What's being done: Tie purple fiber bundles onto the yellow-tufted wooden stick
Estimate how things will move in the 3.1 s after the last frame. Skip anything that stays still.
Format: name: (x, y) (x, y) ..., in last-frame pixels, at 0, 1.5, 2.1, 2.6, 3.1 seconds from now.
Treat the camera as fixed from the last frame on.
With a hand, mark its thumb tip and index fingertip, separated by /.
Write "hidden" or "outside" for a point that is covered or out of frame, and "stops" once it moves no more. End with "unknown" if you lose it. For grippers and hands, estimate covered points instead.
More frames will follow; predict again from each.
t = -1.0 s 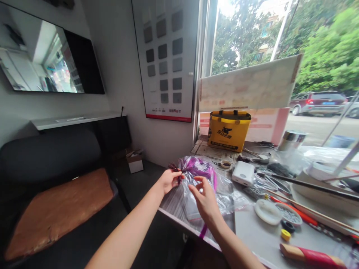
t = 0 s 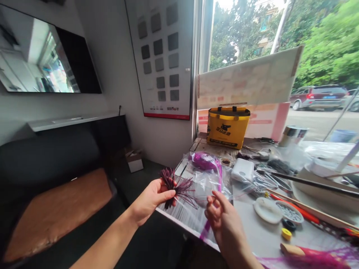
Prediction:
dark purple fiber bundle with white tie: (171, 186) (175, 192) stops
left hand: (180, 193)/(177, 188) (181, 202)/(178, 205) (183, 200)/(182, 201) (181, 202)/(177, 205) (180, 202)/(176, 204)
right hand: (210, 190)/(211, 196) (176, 196)/(177, 200) (183, 192)/(184, 199) (182, 195)/(182, 201) (183, 192)/(183, 200)

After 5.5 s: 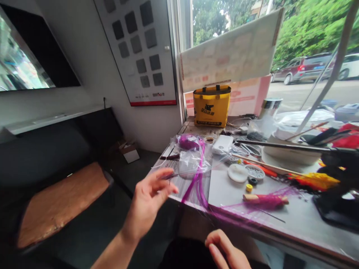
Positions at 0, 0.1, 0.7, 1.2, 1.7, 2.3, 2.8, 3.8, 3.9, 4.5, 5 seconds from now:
thin dark purple fiber tuft: (171, 177) (186, 235) (202, 268) (208, 266) outside outside outside outside hidden hidden hidden
left hand: (174, 185)/(172, 177) (188, 236)/(186, 232) (198, 262)/(194, 268) (205, 266)/(204, 266) (203, 268)/outside (200, 268)/outside outside outside outside outside outside

